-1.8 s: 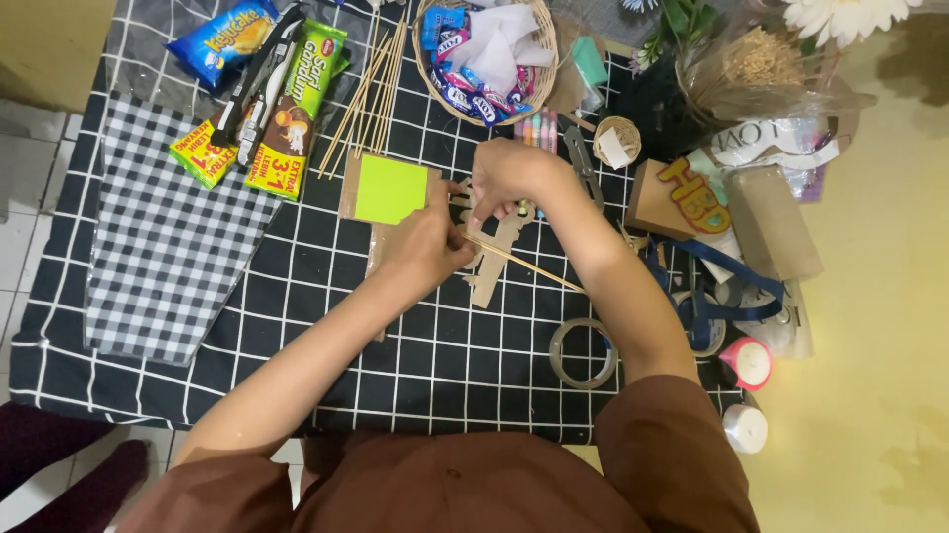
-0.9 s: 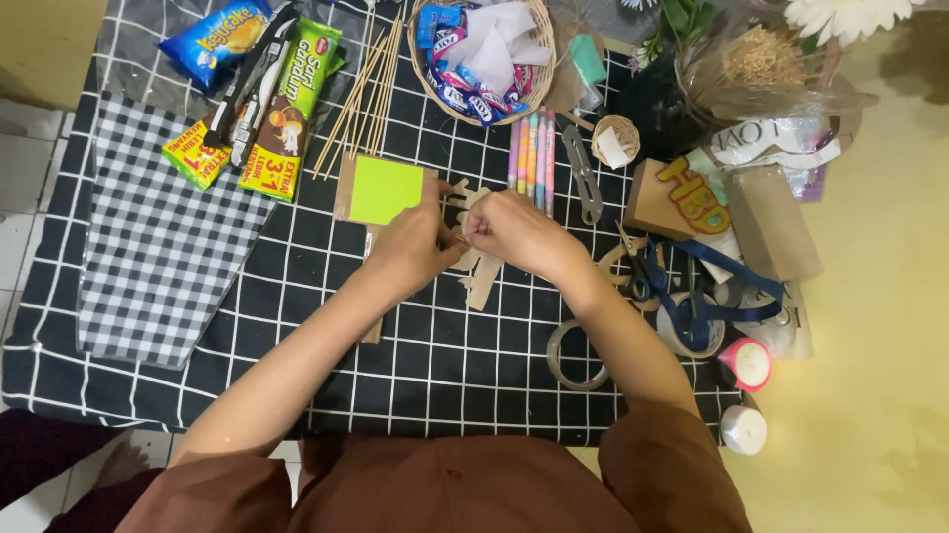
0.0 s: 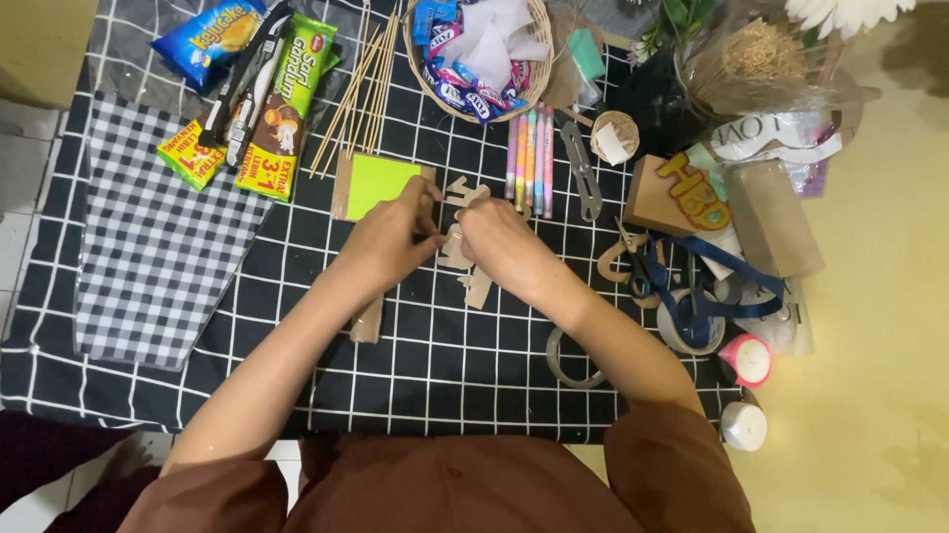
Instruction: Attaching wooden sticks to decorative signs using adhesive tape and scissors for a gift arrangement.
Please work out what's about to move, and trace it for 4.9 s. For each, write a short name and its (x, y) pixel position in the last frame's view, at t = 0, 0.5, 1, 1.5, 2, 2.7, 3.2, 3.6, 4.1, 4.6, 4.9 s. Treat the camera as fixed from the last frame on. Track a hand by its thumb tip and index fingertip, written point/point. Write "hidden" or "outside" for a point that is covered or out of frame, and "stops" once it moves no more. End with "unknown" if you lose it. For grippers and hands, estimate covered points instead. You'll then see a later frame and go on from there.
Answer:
Happy Graduation cutout sign: (463, 252) (465, 253) (472, 250) (462, 248) (461, 250) (460, 242) (466, 247) (470, 251) (486, 247) stops
single wooden stick: (491, 253) (457, 238) (462, 240) (465, 242) (508, 262) (568, 290) (469, 244) (483, 251) (519, 262) (506, 256) (507, 253)
left hand: (436, 246)/(440, 203) (434, 245)/(448, 205) (435, 243)/(449, 205) (437, 240)/(447, 201) (437, 243)/(451, 202) (427, 241)/(447, 211) (434, 251)/(450, 220) (435, 251)/(449, 220) (471, 235)/(473, 231) stops
right hand: (470, 240)/(475, 249) (465, 247)/(468, 245) (471, 249)/(468, 249) (463, 251)/(465, 245) (463, 243)/(464, 244) (463, 238)/(463, 237) (462, 248)/(470, 245) (456, 271)/(469, 243) (527, 274)/(522, 269) (488, 256)/(491, 254) (497, 255)/(498, 250)

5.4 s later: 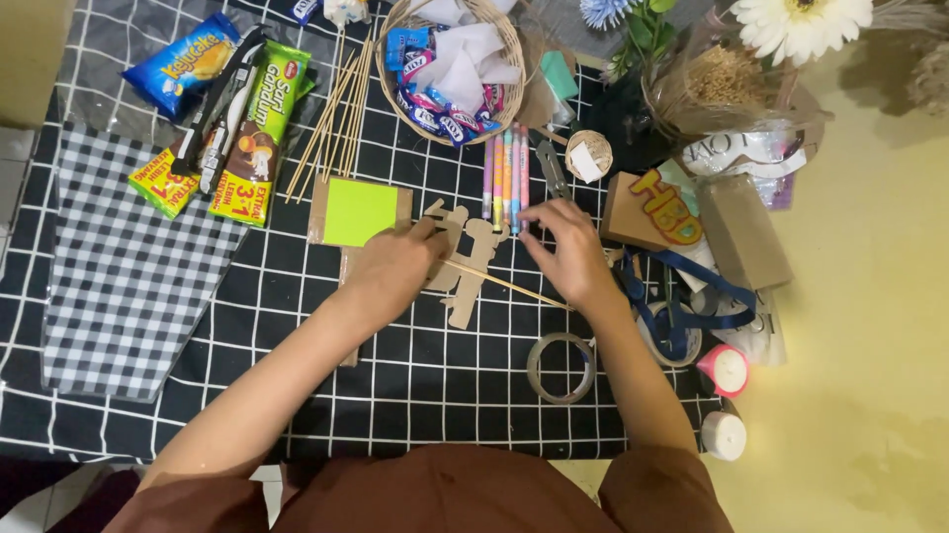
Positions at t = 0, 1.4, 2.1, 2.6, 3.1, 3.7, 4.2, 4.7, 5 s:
Happy Graduation cutout sign: (466, 266) (466, 276) (467, 279) (470, 280) (467, 279) (467, 277) (468, 280) (472, 274) (509, 258)
single wooden stick: (507, 286) (507, 294) (502, 295) (482, 287) (474, 286) (465, 281) (491, 293) (513, 285) (558, 282)
left hand: (428, 260)/(442, 252) (437, 270)/(441, 266) (446, 281)/(449, 270) (449, 279)/(448, 271) (447, 279)/(442, 270) (452, 277)/(448, 275) (438, 278)/(439, 276) (434, 258)/(438, 250) (377, 175)/(416, 171)
right hand: (524, 238)/(517, 223) (501, 236)/(502, 231) (487, 255)/(478, 249) (494, 294)/(491, 290) (478, 294)/(483, 293) (475, 288)/(479, 296) (495, 310)/(493, 300) (531, 294)/(524, 290) (548, 290)/(541, 277)

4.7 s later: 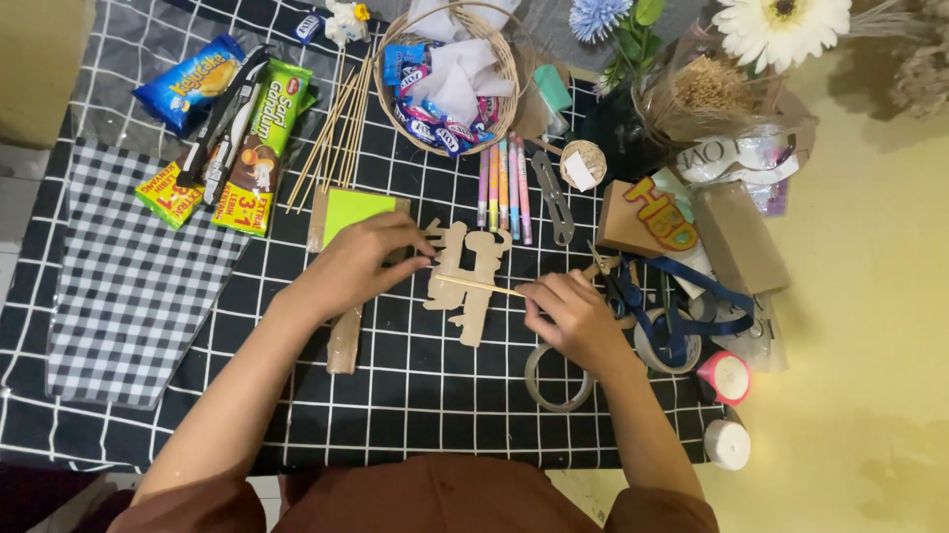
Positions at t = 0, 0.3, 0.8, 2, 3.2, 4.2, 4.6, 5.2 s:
Happy Graduation cutout sign: (467, 281) (503, 265) (471, 255) (473, 249) (468, 247) (461, 268) stops
single wooden stick: (507, 292) (551, 288) (514, 287) (519, 285) (518, 321) (467, 353) stops
clear tape roll: (559, 378) (559, 378) (559, 378) (559, 378) (560, 376) (623, 269) (719, 229) (747, 204)
left hand: (428, 264)/(432, 257) (371, 183)/(410, 180) (443, 252)/(459, 208) (371, 180)/(398, 170) (415, 233)/(427, 203) (493, 328)/(497, 278) (493, 336)/(501, 275) (493, 337)/(506, 276)
right hand: (526, 300)/(518, 297) (542, 296)/(535, 284) (520, 303)/(506, 287) (520, 296)/(507, 283) (546, 342)/(541, 312) (630, 267)/(645, 247) (717, 254)/(744, 208) (755, 244)/(737, 238)

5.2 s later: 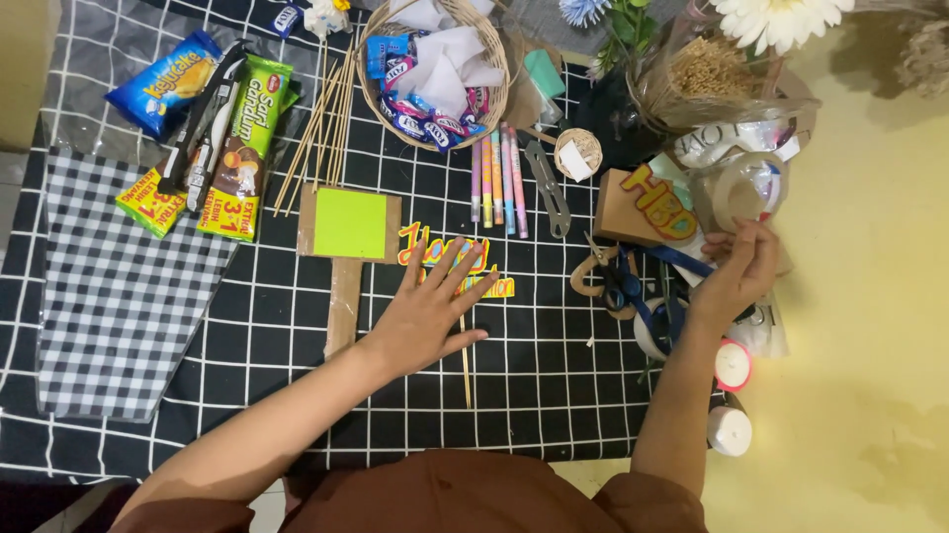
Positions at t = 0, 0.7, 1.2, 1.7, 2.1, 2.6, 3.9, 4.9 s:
clear tape roll: (746, 192) (664, 198) stops
bunch of wooden skewers: (322, 126) (322, 126) (322, 126) (318, 123) (315, 121) (304, 115) (291, 137) (291, 137)
left hand: (490, 337)/(501, 274) (493, 327)/(497, 265) (396, 269)/(397, 203) (391, 262)/(377, 195) (367, 214)/(342, 178) (337, 190)/(314, 163) (386, 224)/(378, 205) (423, 264)/(418, 244)
right hand: (754, 233)/(736, 226) (641, 227)/(641, 220) (492, 305)/(485, 291) (493, 301)/(486, 279) (493, 301)/(487, 281) (493, 301)/(488, 284) (518, 271)/(509, 256) (536, 211)/(511, 211)

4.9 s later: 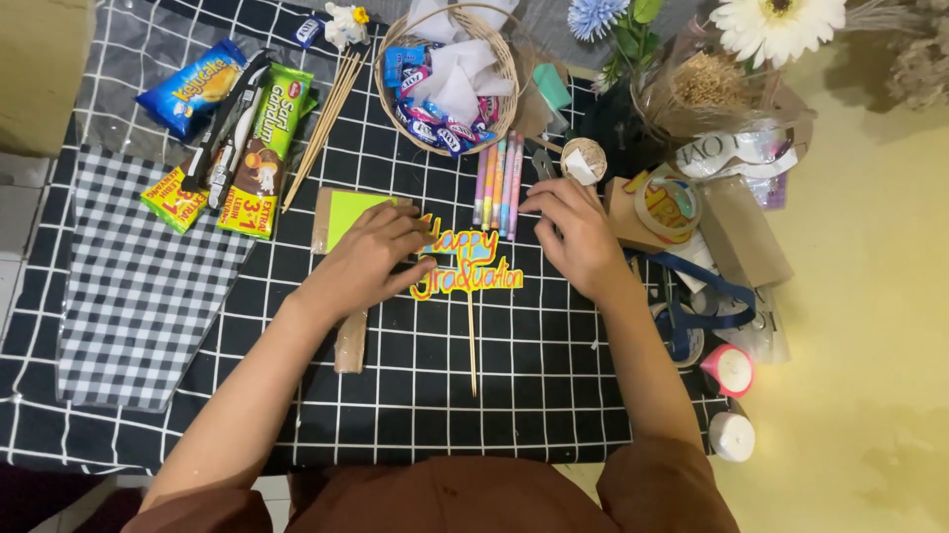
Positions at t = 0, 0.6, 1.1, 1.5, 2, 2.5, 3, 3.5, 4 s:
small white and yellow figurine: (347, 25) (347, 25) (360, 25) (339, 49) (388, 190) (474, 279) (477, 285) stops
left hand: (436, 264)/(431, 245) (323, 98)/(330, 75) (346, 44)/(361, 4) (336, 62)/(333, 7) (397, 191)/(410, 204) (466, 292)/(486, 304) (473, 304)/(485, 310) (462, 289)/(478, 287) (461, 290)/(480, 289)
right hand: (545, 215)/(522, 214) (482, 231)/(467, 207) (501, 215)/(489, 198) (501, 216)/(490, 200) (509, 219)/(497, 210) (501, 275)/(501, 260) (499, 278)/(492, 269) (488, 297)/(493, 274) (489, 300)/(492, 280)

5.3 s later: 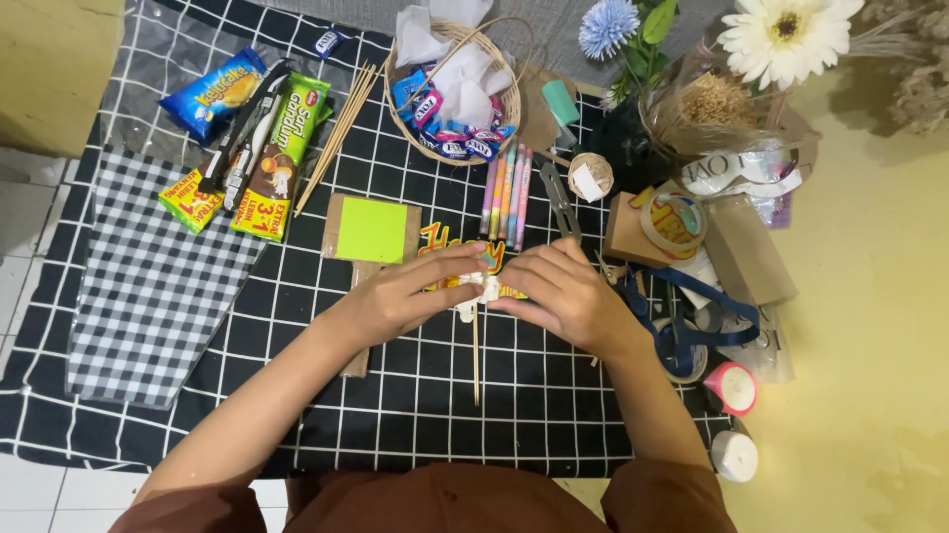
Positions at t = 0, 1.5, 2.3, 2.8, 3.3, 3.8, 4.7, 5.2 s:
small white and yellow figurine: (477, 292) (475, 287) (474, 281) (476, 279) (474, 276) stops
left hand: (464, 297)/(481, 294) (465, 291)/(483, 292) (463, 284)/(482, 290) (467, 292)/(486, 298) (458, 278)/(483, 288) (466, 287)/(488, 294) stops
right hand: (492, 302)/(494, 283) (493, 292)/(493, 273) (490, 299)/(495, 275) (499, 287)/(493, 281) (498, 287)/(487, 276) (495, 282)/(486, 276) (500, 271)/(491, 269) (494, 272)/(492, 268)

